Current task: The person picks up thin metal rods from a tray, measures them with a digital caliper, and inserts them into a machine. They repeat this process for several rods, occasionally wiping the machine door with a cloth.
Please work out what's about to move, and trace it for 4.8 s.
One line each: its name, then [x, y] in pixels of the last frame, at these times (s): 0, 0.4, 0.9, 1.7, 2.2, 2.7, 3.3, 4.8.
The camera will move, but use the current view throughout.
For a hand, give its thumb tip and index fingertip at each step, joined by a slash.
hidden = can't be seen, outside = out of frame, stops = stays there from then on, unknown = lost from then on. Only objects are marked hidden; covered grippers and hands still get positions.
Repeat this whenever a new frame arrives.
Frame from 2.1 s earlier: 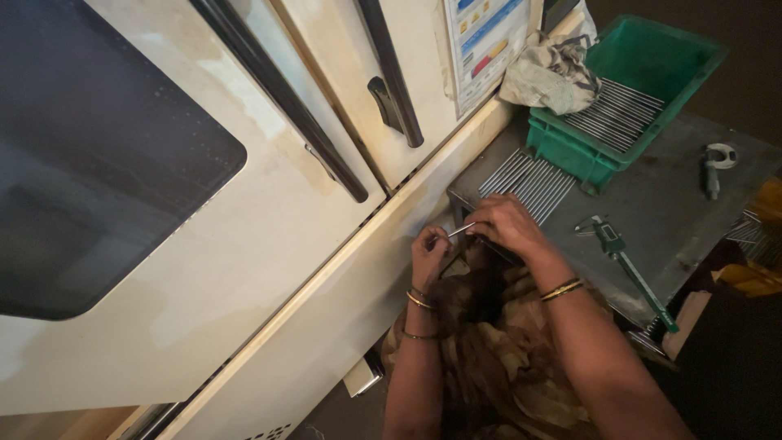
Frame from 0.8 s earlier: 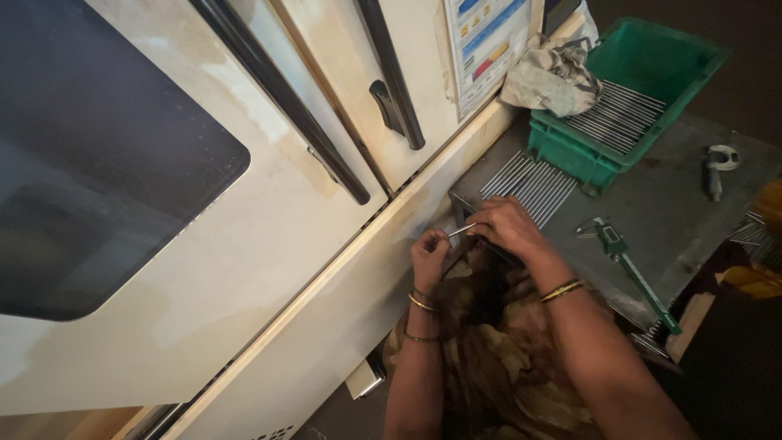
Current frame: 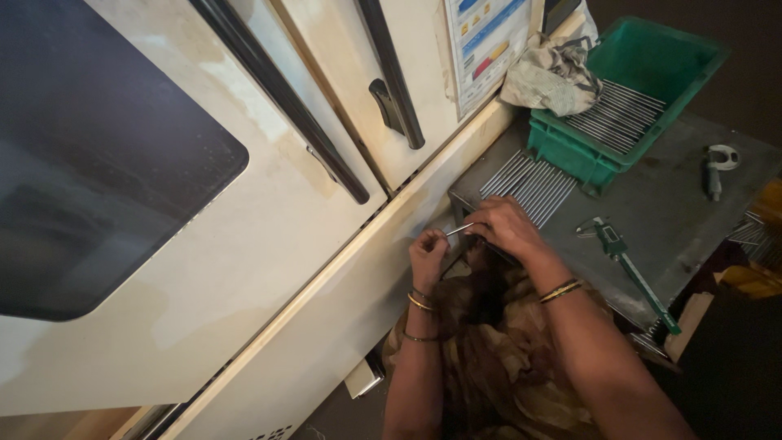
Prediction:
thin metal rod: [459, 230] [458, 230] [459, 228] [458, 212] [477, 225] [486, 220] [483, 200] [468, 208]
cream sliding machine door with window and black handle: [131, 174] [131, 174] [131, 174] [131, 174] [95, 168] [72, 196] [33, 217] [30, 206]
left hand: [444, 240]/[445, 240] [443, 239]/[443, 238] [444, 237]/[444, 237] [327, 174]/[308, 166] [328, 117]/[332, 130] [299, 137]/[301, 145] [271, 154]/[275, 162] [285, 144]/[288, 160]
right hand: [469, 232]/[469, 223] [468, 232]/[468, 222] [468, 230]/[467, 222] [455, 217]/[457, 209] [470, 227]/[474, 220] [480, 225]/[484, 216] [481, 210]/[482, 200] [468, 218]/[472, 215]

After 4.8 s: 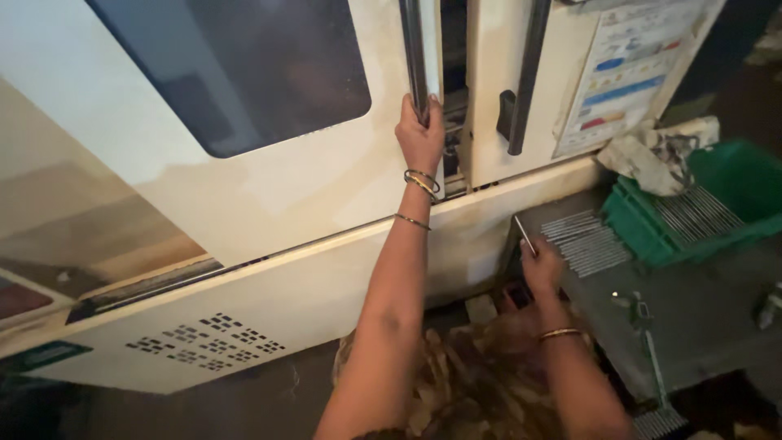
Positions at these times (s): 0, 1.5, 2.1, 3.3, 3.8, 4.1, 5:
thin metal rod: [527, 237] [536, 245] [512, 216] [467, 231] [437, 238] [399, 212] [361, 53]
thin metal rod: hidden hidden hidden hidden [294, 57] [294, 57] [324, 48]
cream sliding machine door with window and black handle: [254, 64] [266, 65] [273, 59] [179, 95] [109, 114] [71, 120] [49, 97]
left hand: [433, 98]/[426, 111] [434, 103]/[428, 114] [439, 101]/[433, 108] [353, 127]/[348, 137] [284, 148]/[282, 158] [257, 155]/[258, 168] [263, 156]/[260, 167]
right hand: [523, 245]/[528, 245] [533, 245]/[565, 220] [508, 217]/[539, 194] [464, 231]/[487, 208] [434, 237]/[446, 221] [399, 221]/[403, 208] [346, 61]/[349, 67]

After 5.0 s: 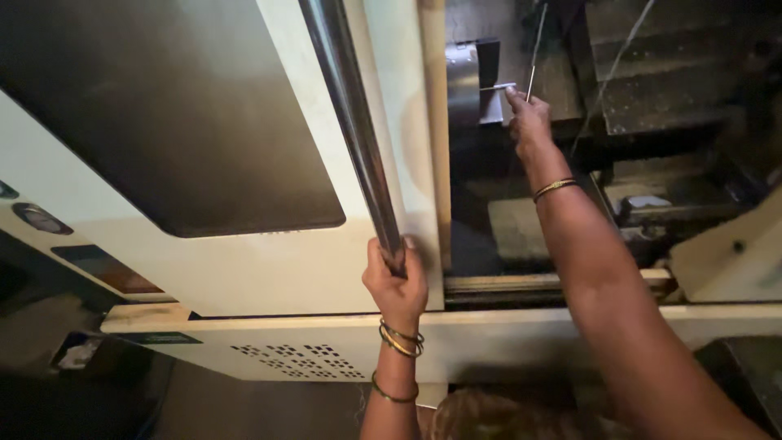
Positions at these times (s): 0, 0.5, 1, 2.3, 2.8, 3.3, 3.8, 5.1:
thin metal rod: [530, 86] [567, 88] [552, 102] [536, 86] [536, 90] [535, 86] [516, 87] [492, 90]
thin metal rod: [496, 88] [531, 83] [548, 135] [539, 108] [537, 114] [538, 109] [552, 126] [531, 131]
cream sliding machine door with window and black handle: [202, 137] [199, 138] [194, 139] [200, 132] [210, 134] [207, 139] [206, 140] [237, 132]
left hand: [408, 239]/[403, 252] [409, 242]/[404, 254] [408, 244]/[405, 252] [409, 242]/[405, 251] [407, 241]/[403, 250] [410, 247]/[405, 254] [408, 247]/[403, 256] [438, 242]/[432, 248]
right hand: [509, 93]/[509, 99] [563, 73]/[553, 87] [545, 85]/[530, 116] [551, 68]/[527, 87] [551, 76]/[528, 91] [546, 71]/[528, 89] [536, 94]/[555, 83] [507, 124]/[513, 90]

